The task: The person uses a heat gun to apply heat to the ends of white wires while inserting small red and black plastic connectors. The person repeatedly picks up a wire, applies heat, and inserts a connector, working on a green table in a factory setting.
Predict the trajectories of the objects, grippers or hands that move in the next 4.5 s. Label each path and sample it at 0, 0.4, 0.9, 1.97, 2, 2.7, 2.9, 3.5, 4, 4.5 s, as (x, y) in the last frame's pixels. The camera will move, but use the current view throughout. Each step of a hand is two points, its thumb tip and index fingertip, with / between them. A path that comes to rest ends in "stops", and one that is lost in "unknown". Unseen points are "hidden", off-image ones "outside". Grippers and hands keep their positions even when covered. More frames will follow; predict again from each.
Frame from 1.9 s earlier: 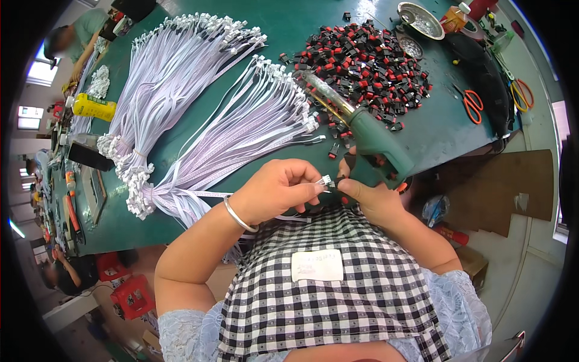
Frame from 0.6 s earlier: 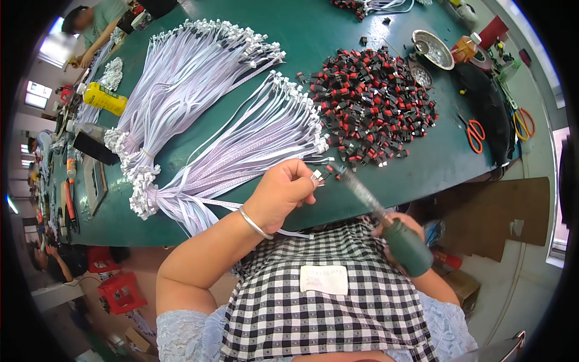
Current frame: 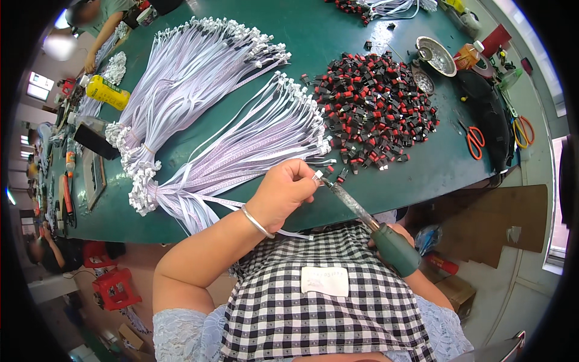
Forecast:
green soldering gun: (387, 241) (389, 237) (357, 159) (362, 174) (360, 174) (366, 194) (370, 182) (361, 157) (358, 156) (405, 225)
white ribbon wire with plug: (318, 176) (316, 176) (321, 195) (310, 197) (309, 198) (307, 200) (311, 193) (321, 201) (322, 200) (317, 187)
small red and black connector: (328, 171) (326, 171) (336, 191) (334, 200) (333, 200) (336, 207) (333, 204) (336, 203) (334, 200) (330, 184)
left hand: (320, 179)/(314, 182) (318, 179)/(312, 181) (322, 200)/(316, 199) (309, 209)/(309, 198) (309, 210)/(309, 199) (315, 214)/(311, 208) (313, 204)/(313, 197) (320, 210)/(316, 204) (324, 206)/(319, 204) (319, 192)/(312, 193)
right hand: (372, 248)/(379, 228) (369, 246)/(376, 221) (339, 197)/(342, 174) (334, 206)/(339, 190) (333, 207)/(338, 191) (336, 217)/(337, 191) (335, 213)/(335, 193) (342, 195)/(340, 187) (340, 194)/(339, 185) (384, 219)/(387, 201)

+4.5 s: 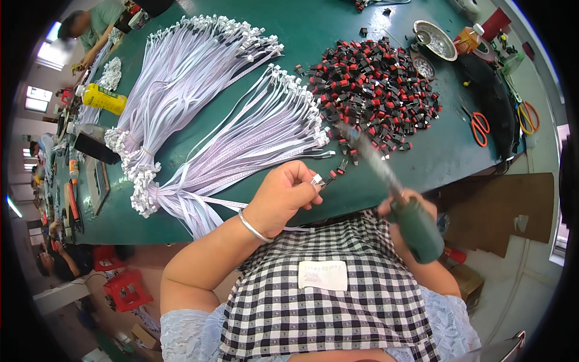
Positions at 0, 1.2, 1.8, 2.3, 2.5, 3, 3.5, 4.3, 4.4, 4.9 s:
green soldering gun: (409, 217) (407, 181) (382, 163) (366, 184) (408, 177) (394, 160) (456, 145) (401, 146) (393, 143) (374, 144)
white ribbon wire with plug: (317, 180) (317, 181) (304, 194) (314, 195) (313, 196) (326, 233) (323, 224) stops
small red and black connector: (330, 176) (333, 178) (345, 194) (338, 199) (338, 199) hidden hidden hidden hidden hidden
small red and black connector: hidden hidden hidden hidden hidden hidden (418, 164) (361, 186) (354, 184) (340, 187)
left hand: (319, 185)/(312, 187) (320, 185)/(313, 189) (316, 207)/(311, 195) (321, 204)/(312, 192) (321, 203)/(313, 192) (319, 231)/(323, 227) (313, 194)/(320, 181) (316, 190)/(319, 183) (316, 193)/(321, 187) (319, 196)/(321, 191)
right hand: (387, 211)/(390, 193) (383, 202)/(380, 180) (347, 199)/(348, 182) (339, 207)/(341, 190) (370, 191)/(372, 176) (415, 154)/(413, 145) (418, 169)/(433, 145) (369, 188)/(379, 160) (362, 185)/(370, 157) (348, 184)/(346, 175)

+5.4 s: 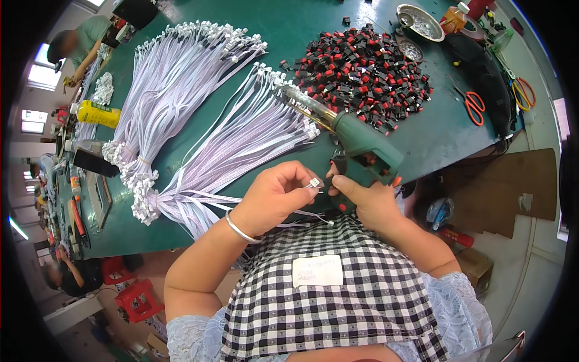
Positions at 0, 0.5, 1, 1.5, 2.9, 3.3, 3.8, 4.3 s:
green soldering gun: (357, 137) (392, 159) (396, 223) (392, 223) (361, 146) (355, 156) (364, 141) (354, 135)
white ribbon wire with plug: (313, 183) (308, 173) (306, 163) (306, 162) (306, 178) (303, 180) (297, 177) (306, 184)
small red and black connector: (328, 182) (324, 172) (320, 158) (321, 158) (329, 177) (323, 181) stops
left hand: (315, 191)/(311, 188) (311, 180)/(306, 180) (310, 167)/(304, 170) (311, 165)/(305, 169) (305, 194)/(300, 182) (307, 192)/(303, 184) (297, 191)/(301, 185) (309, 198)/(307, 188)
right hand: (335, 180)/(334, 165) (367, 182)/(361, 167) (379, 230)/(378, 223) (376, 229)/(378, 221) (329, 184)/(329, 166) (325, 193)/(326, 168) (332, 183)/(331, 166) (330, 177)/(331, 171)

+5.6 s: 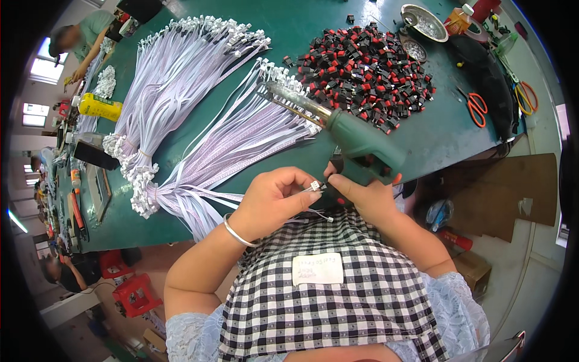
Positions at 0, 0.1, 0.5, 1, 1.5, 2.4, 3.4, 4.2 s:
green soldering gun: (353, 135) (351, 133) (348, 133) (403, 222) (397, 223) (352, 144) (356, 162) (356, 149)
white ribbon wire with plug: (313, 186) (313, 184) (312, 182) (303, 165) (303, 163) (309, 179) (304, 185) (323, 222)
small red and black connector: (327, 182) (326, 182) (324, 178) (321, 160) (321, 158) (330, 179) (329, 185) hidden
left hand: (314, 197)/(312, 191) (313, 195)/(311, 191) (313, 190)/(308, 187) (310, 171)/(303, 170) (309, 171)/(305, 168) (314, 189)/(308, 185) (313, 192)/(305, 182) (314, 220)/(325, 214)
right hand: (331, 177)/(333, 167) (332, 175)/(334, 168) (330, 174)/(330, 167) (385, 226)/(384, 213) (377, 230)/(379, 223) (332, 185)/(335, 164) (329, 198)/(330, 178) (384, 143)/(372, 126)

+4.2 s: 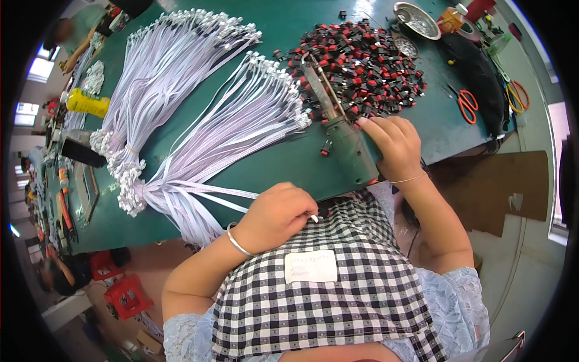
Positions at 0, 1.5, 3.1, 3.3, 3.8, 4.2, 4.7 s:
green soldering gun: (346, 143) (392, 116) (348, 114) (343, 114) (345, 116) (345, 117) (395, 203)
white ribbon wire with plug: hidden (301, 169) (297, 175) (295, 173) (296, 175) (297, 175) (285, 158)
small red and black connector: (359, 124) (356, 172) (318, 168) (313, 166) (313, 167) (312, 169) (306, 154)
left hand: (304, 215)/(315, 209) (276, 177)/(284, 163) (297, 183)/(297, 176) (297, 180)/(295, 175) (298, 179)/(295, 175) (299, 179)/(296, 175) (294, 161)/(292, 158)
right hand: (374, 137)/(363, 120) (364, 172)/(367, 132) (329, 157)/(325, 154) (323, 156)/(323, 150) (323, 157)/(320, 159) (321, 157)/(320, 166) (378, 196)/(372, 171)

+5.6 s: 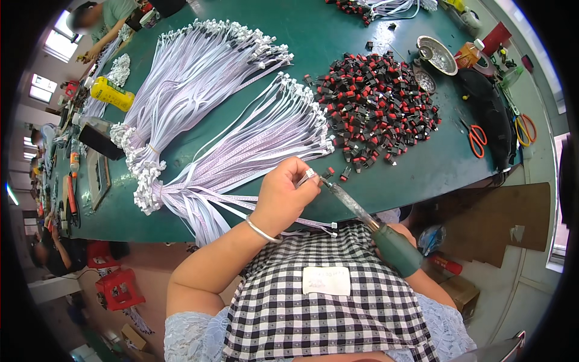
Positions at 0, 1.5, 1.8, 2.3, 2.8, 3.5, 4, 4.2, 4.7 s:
green soldering gun: (387, 241) (380, 160) (377, 165) (373, 169) (367, 162) (360, 192) (357, 198) (358, 195) (400, 239)
white ribbon wire with plug: (309, 174) (320, 202) (321, 199) (320, 198) (315, 192) (316, 194) (318, 198) (318, 196) (313, 175)
small red and black connector: (328, 172) (337, 197) (334, 199) (331, 200) (330, 194) (333, 200) (332, 201) (332, 200) (330, 174)
left hand: (315, 179)/(312, 178) (312, 205)/(313, 197) (315, 208)/(312, 193) (317, 208)/(311, 189) (315, 203)/(311, 190) (319, 203)/(318, 200) (322, 204)/(318, 202) (323, 202)/(318, 200) (318, 182)/(315, 181)
right hand: (372, 248)/(377, 231) (343, 196)/(356, 168) (338, 201)/(351, 172) (335, 196)/(338, 195) (338, 195)/(338, 188) (342, 204)/(339, 189) (338, 208)/(332, 191) (341, 207)/(336, 191) (387, 231)/(379, 223)

